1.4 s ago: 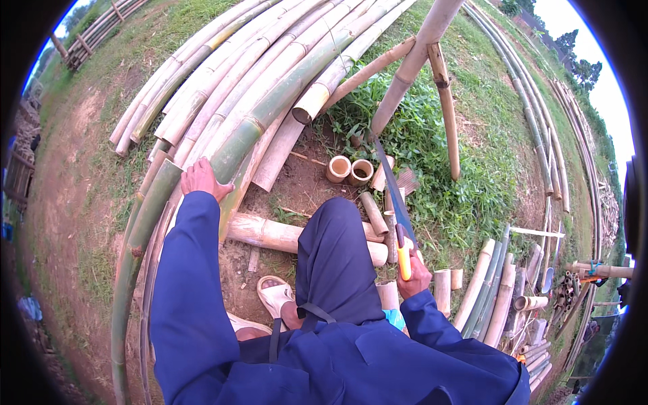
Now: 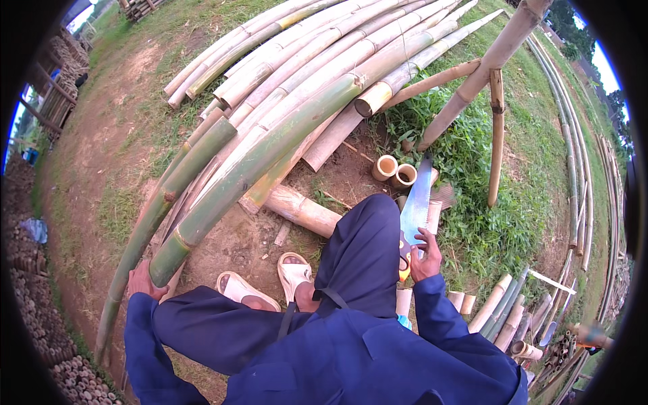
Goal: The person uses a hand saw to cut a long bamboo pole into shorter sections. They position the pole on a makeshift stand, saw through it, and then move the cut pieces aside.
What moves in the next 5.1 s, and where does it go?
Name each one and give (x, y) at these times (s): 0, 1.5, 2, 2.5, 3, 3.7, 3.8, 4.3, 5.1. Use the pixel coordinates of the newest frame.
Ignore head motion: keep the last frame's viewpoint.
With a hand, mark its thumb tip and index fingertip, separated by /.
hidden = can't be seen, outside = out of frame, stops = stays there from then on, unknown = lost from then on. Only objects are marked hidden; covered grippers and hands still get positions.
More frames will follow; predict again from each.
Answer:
thick gray-green bamboo pole: (294, 129) (310, 122) (259, 170) (264, 204) (291, 231) stops
thin tan bamboo pole: (180, 208) (180, 208) (180, 208) (180, 208) (180, 208) (145, 266) (142, 273) (178, 322) (190, 318)
left hand: (167, 288)/(150, 259) (324, 128)/(309, 103) (231, 210)/(215, 176) (191, 316)/(175, 293) (191, 269)/(173, 255) (179, 232)/(169, 223) (173, 238)/(167, 228) (237, 266)/(221, 258) (215, 291)/(203, 291)
right hand: (414, 248)/(420, 229) (349, 228)/(350, 220) (353, 228)/(354, 218) (348, 234)/(348, 221) (339, 240)/(347, 212) (347, 237)/(354, 212) (343, 235)/(351, 208) (243, 269)/(229, 249) (353, 161)/(312, 138)

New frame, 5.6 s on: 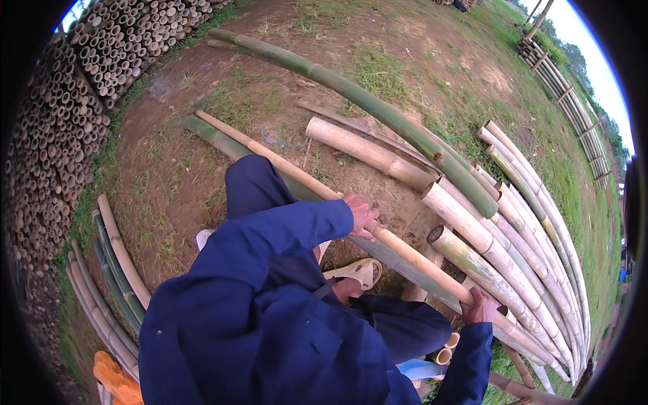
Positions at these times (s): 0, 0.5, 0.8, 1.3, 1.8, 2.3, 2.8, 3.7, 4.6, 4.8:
thin tan bamboo pole: (349, 206) (361, 222) (404, 246) (437, 266) (413, 242) (366, 220) (387, 224) (413, 262) (378, 239) (361, 229)
left hand: (370, 239)/(370, 217) (360, 238)/(356, 216) (364, 238)/(364, 218) (367, 227)/(368, 210) (338, 213)/(340, 195) (355, 229)/(356, 208) (354, 221)/(355, 202) (334, 222)/(342, 206) (347, 238)/(353, 218) (352, 241)/(359, 220)
right hand: (463, 298)/(470, 296) (458, 293)/(466, 289) (459, 299)/(467, 291) (454, 295)/(466, 280) (441, 271)/(452, 257) (448, 285)/(460, 271) (451, 276)/(461, 263) (430, 286)/(437, 274) (436, 298)/(445, 282) (436, 301)/(450, 280)

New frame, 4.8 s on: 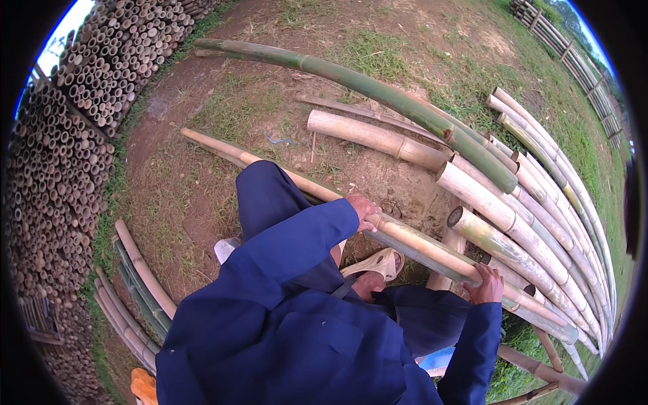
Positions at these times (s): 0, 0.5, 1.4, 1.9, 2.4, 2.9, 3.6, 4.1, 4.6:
thick gray-green bamboo pole: (390, 243) (390, 243) (405, 242) (408, 251) (380, 195) (380, 197) (442, 211) (404, 199) (405, 190)
thin tan bamboo pole: (380, 221) (388, 222) (387, 222) (390, 227) (361, 166) (378, 171) (459, 199) (400, 176) (386, 162)
left hand: (373, 233)/(377, 209) (373, 236)/(382, 198) (368, 243)/(392, 205) (369, 241)/(378, 219) (332, 175)/(348, 151) (345, 177)/(365, 135) (385, 186)/(401, 154) (393, 197)/(406, 161) (397, 195)/(410, 159)
right hand: (463, 287)/(477, 263) (449, 279)/(460, 251) (454, 285)/(464, 246) (458, 284)/(464, 253) (436, 223)/(437, 187) (419, 205)/(418, 176) (432, 221)/(453, 189) (489, 249)/(509, 207) (473, 233)/(484, 199)

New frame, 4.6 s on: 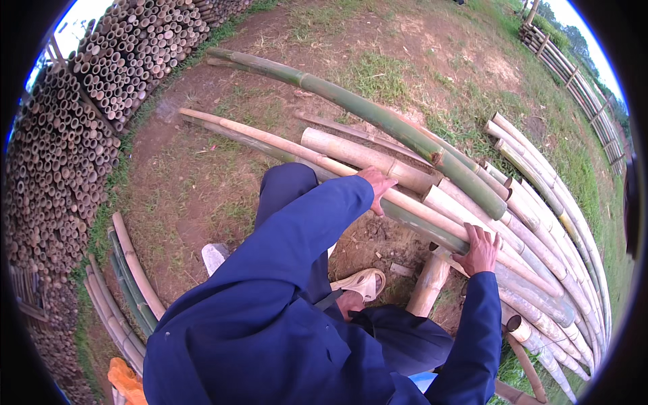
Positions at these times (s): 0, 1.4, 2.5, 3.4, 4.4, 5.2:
thick gray-green bamboo pole: (395, 213) (387, 207) (356, 199) (394, 223) (393, 217) (403, 206)
thin tan bamboo pole: (370, 182) (372, 184) (337, 175) (373, 203) (367, 193) (363, 176)
left hand: (379, 216)/(394, 181) (385, 205)/(377, 211) (328, 161)/(330, 167) (365, 219)/(389, 189) (346, 205)/(365, 181) (336, 186)/(358, 162)
right hand: (455, 258)/(468, 224) (457, 255)/(468, 226) (432, 251)/(440, 219) (384, 211)/(388, 199) (544, 299)/(537, 312) (530, 281)/(550, 280)

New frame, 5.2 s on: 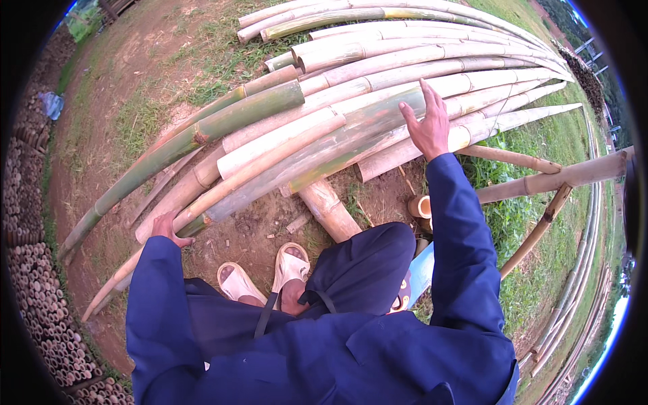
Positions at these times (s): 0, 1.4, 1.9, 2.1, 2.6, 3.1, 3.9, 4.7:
hand saw with yellow-orange handle: (421, 273) hidden (430, 263) (430, 262) (429, 264) (429, 266) (428, 190) (379, 171)
thick gray-green bamboo pole: (218, 212) (198, 227) (201, 221) (201, 221) (203, 220) (206, 214) (207, 218) (203, 223)
thin tan bamboo pole: (192, 211) (161, 238) (169, 229) (170, 230) (169, 229) (175, 221) (195, 207) (202, 203)
left hand: (189, 242)/(178, 208) (305, 177)/(292, 137) (301, 172)/(288, 124) (301, 175)/(287, 127) (303, 174)/(288, 127) (306, 172)/(294, 129) (294, 174)/(280, 137) (292, 178)/(281, 142)
right hand: (403, 104)/(424, 79) (411, 213)/(422, 200) (386, 227)/(397, 217) (384, 232)/(395, 222) (386, 245)/(398, 234) (387, 286)/(397, 273) (450, 280)/(451, 266) (388, 233)/(394, 203)

